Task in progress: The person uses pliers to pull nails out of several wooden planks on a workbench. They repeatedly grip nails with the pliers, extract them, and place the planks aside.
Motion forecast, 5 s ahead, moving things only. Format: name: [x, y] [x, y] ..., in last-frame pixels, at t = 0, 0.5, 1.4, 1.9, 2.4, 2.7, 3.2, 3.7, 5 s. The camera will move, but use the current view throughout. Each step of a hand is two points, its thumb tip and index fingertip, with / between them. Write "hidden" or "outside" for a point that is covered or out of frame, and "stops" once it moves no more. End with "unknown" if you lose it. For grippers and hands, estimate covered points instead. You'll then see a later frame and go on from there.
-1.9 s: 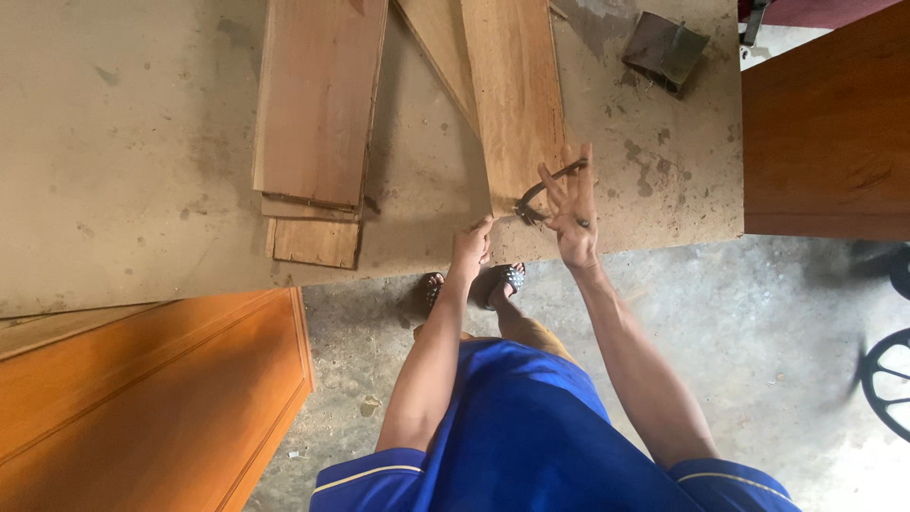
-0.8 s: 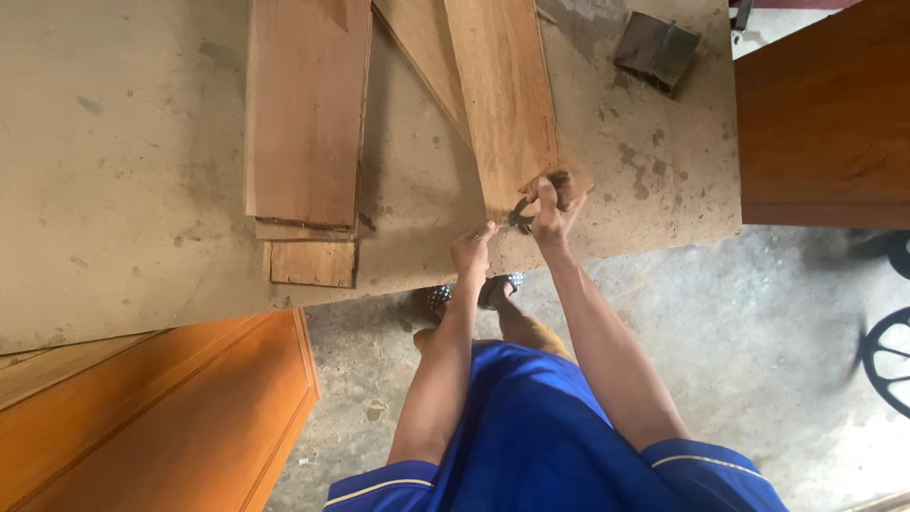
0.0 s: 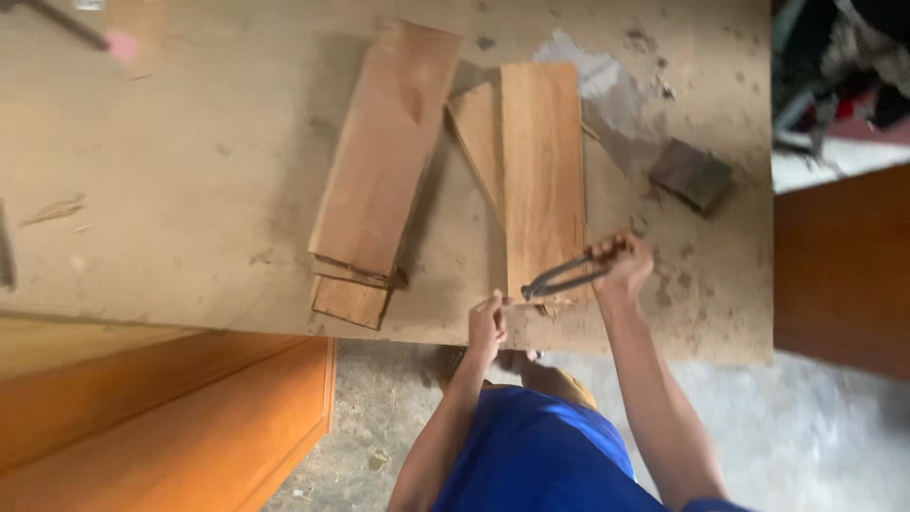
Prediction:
black metal pincer pliers: [566, 274] [548, 270] [381, 234] [311, 233] [328, 258] [340, 255] [328, 254] [325, 240] [533, 287]
reddish-brown wooden plank: [385, 151] [385, 151] [402, 141] [401, 136] [393, 139] [381, 144] [386, 140] [398, 139] [408, 151]
left hand: [500, 292]/[510, 312] [498, 291]/[502, 296] [338, 259]/[343, 269] [347, 252]/[356, 270] [331, 266]/[337, 266] [330, 263]/[335, 246] [321, 247]/[326, 255] [333, 241]/[323, 248] [420, 251]/[425, 277]
right hand: [627, 236]/[619, 243] [572, 246]/[573, 239] [392, 228]/[372, 158] [328, 243]/[283, 179] [360, 250]/[302, 206] [364, 251]/[309, 210] [338, 252]/[314, 258] [319, 223]/[318, 236] [560, 293]/[541, 287]

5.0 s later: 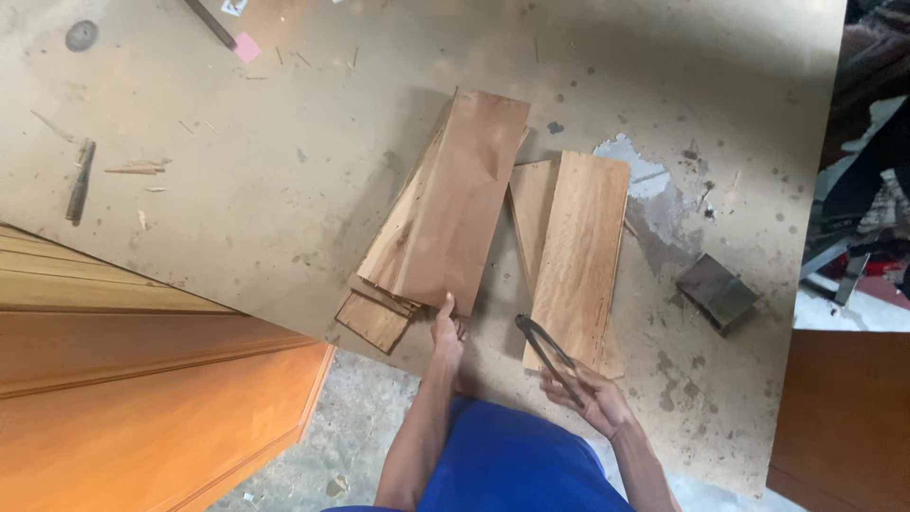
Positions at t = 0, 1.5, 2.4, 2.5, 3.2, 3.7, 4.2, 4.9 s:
black metal pincer pliers: [550, 356] [640, 436] [577, 431] [583, 434] [610, 433] [624, 421] [640, 409] [640, 383]
reddish-brown wooden plank: [464, 199] [609, 251] [611, 260] [607, 256] stops
left hand: [451, 291]/[449, 316] [524, 352]/[518, 352] [534, 347]/[528, 351] [534, 346]/[528, 349] [541, 339]/[536, 333] [542, 332]/[537, 331] [535, 332]/[539, 315] [538, 328]/[539, 320]
right hand: [575, 368]/[557, 357] [601, 476]/[608, 460] [552, 469]/[566, 426] [564, 472]/[574, 427] [616, 475]/[608, 427] [616, 439]/[612, 429] [640, 406]/[627, 382] [667, 368]/[653, 361]

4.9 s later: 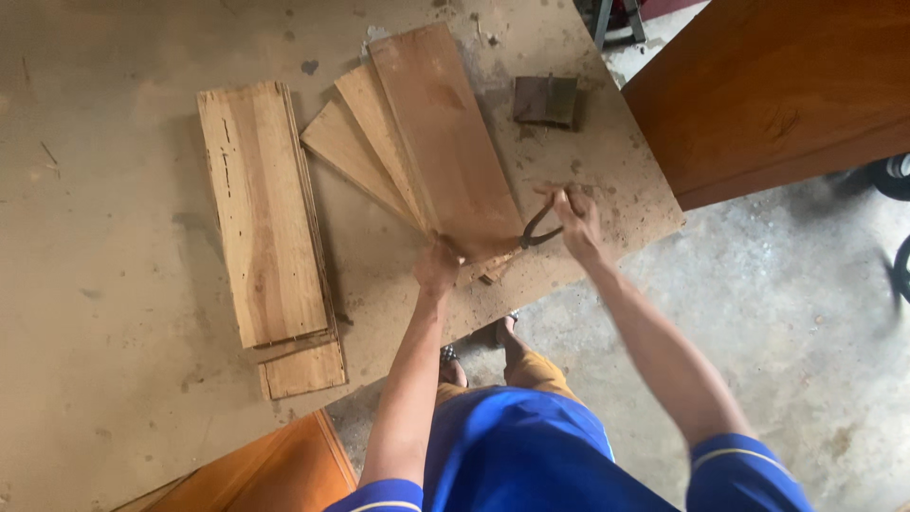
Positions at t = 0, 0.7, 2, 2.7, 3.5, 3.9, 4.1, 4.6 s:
black metal pincer pliers: [545, 223] [528, 189] [518, 169] [422, 39] outside outside [364, 13] [382, 26]
reddish-brown wooden plank: [446, 139] [438, 145] [447, 150] [447, 150] [446, 151] [446, 151] [445, 153] [433, 125]
left hand: [447, 250]/[443, 243] [448, 263]/[433, 247] [471, 222]/[470, 232] [426, 207]/[429, 222] [426, 157]/[422, 167] [423, 156]/[420, 166] [422, 155]/[418, 167] [369, 55]/[358, 51]
right hand: [552, 195]/[540, 198] [517, 161]/[515, 174] [537, 139]/[532, 138] [435, 7]/outside outside [369, 1]/outside [383, 20]/outside [401, 29]/[376, 4]

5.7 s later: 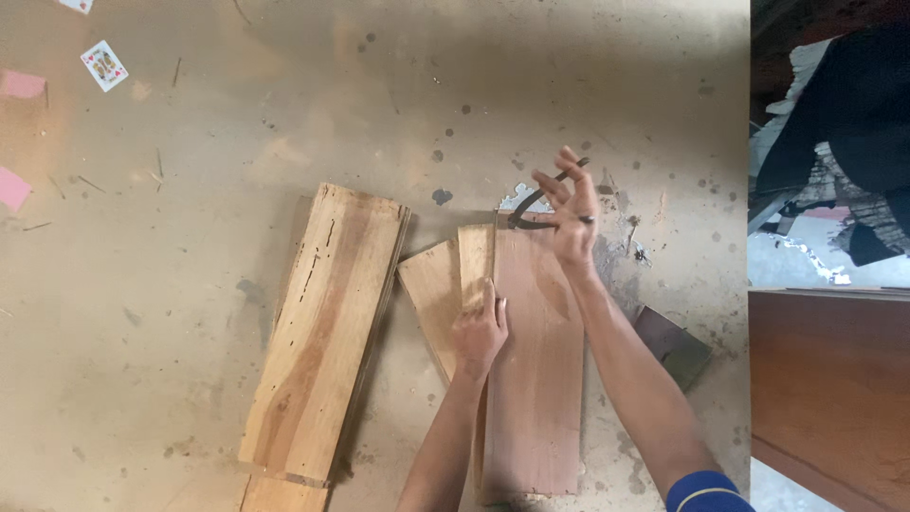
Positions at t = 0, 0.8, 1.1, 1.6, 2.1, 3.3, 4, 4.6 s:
black metal pincer pliers: [545, 203] [535, 183] [528, 173] [556, 191] [616, 296] [606, 203] [609, 206] [598, 207]
left hand: [499, 303]/[489, 284] [497, 306]/[491, 283] [493, 308]/[496, 286] [495, 304]/[497, 291] [540, 314]/[543, 319] [529, 317]/[520, 324] stops
right hand: [553, 212]/[557, 160] [548, 139]/[534, 151] [538, 113]/[529, 125] [596, 128]/[575, 141] [685, 244]/[665, 243] [604, 221]/[611, 162] [602, 217]/[608, 172] [605, 194]/[602, 191]

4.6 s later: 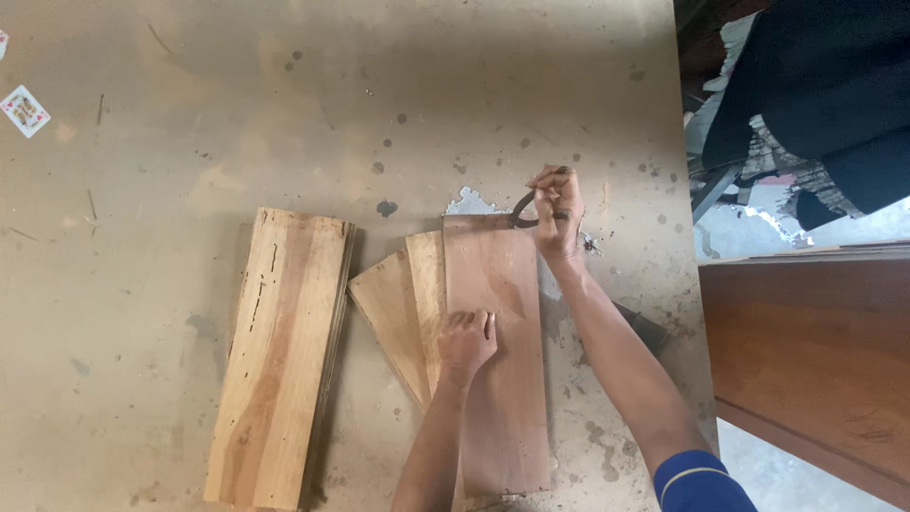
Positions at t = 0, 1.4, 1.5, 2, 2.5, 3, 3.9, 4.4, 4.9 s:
black metal pincer pliers: [537, 203] [541, 195] [551, 211] [579, 240] [574, 188] [560, 192] [550, 198] [563, 177] [569, 181]
left hand: [488, 316]/[483, 325] [481, 308]/[473, 317] [470, 286]/[472, 288] [503, 305]/[504, 312] [487, 317]/[488, 332] [497, 325]/[491, 337] stops
right hand: [542, 190]/[539, 187] [572, 145]/[564, 139] [577, 164]/[575, 149] [595, 228]/[611, 167] [575, 195]/[625, 125] [562, 201]/[608, 129] [551, 207]/[561, 158] [605, 127]/[593, 120] [602, 124]/[609, 128]

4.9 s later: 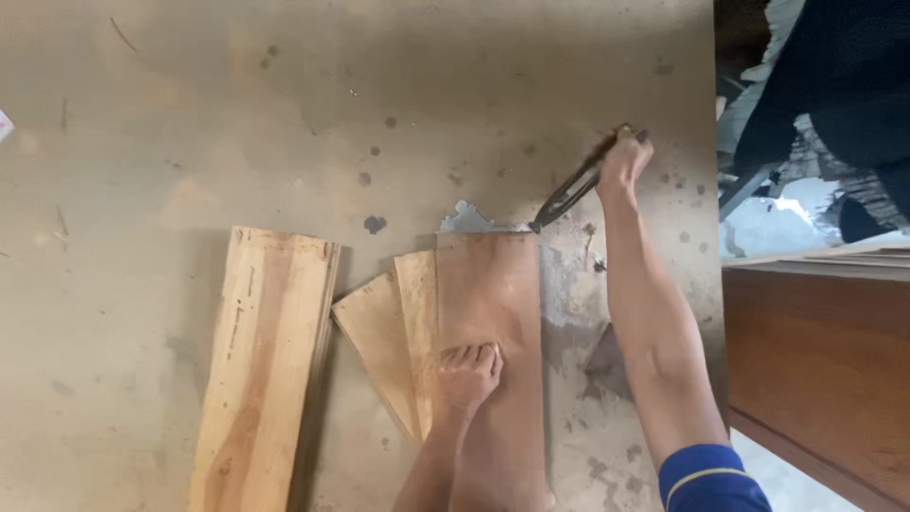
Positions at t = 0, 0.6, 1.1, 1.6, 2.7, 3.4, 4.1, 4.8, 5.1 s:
black metal pincer pliers: [577, 183] [591, 360] [610, 494] [633, 468] outside outside outside outside outside
reddish-brown wooden plank: [492, 374] [493, 386] [493, 386] [493, 386] [413, 443] [437, 462] [493, 426] [470, 456] [470, 456]
left hand: [494, 345]/[487, 358] [510, 372]/[512, 359] [508, 444]/[519, 462] [427, 460]/[430, 452] outside outside [519, 469]/[499, 443] [251, 476]/[248, 473] [271, 480]/[255, 475]
right hand: [617, 120]/[626, 122] [672, 312]/[662, 303] [688, 472]/[711, 441] [615, 454]/[610, 440] outside/[495, 498] outside outside outside outside

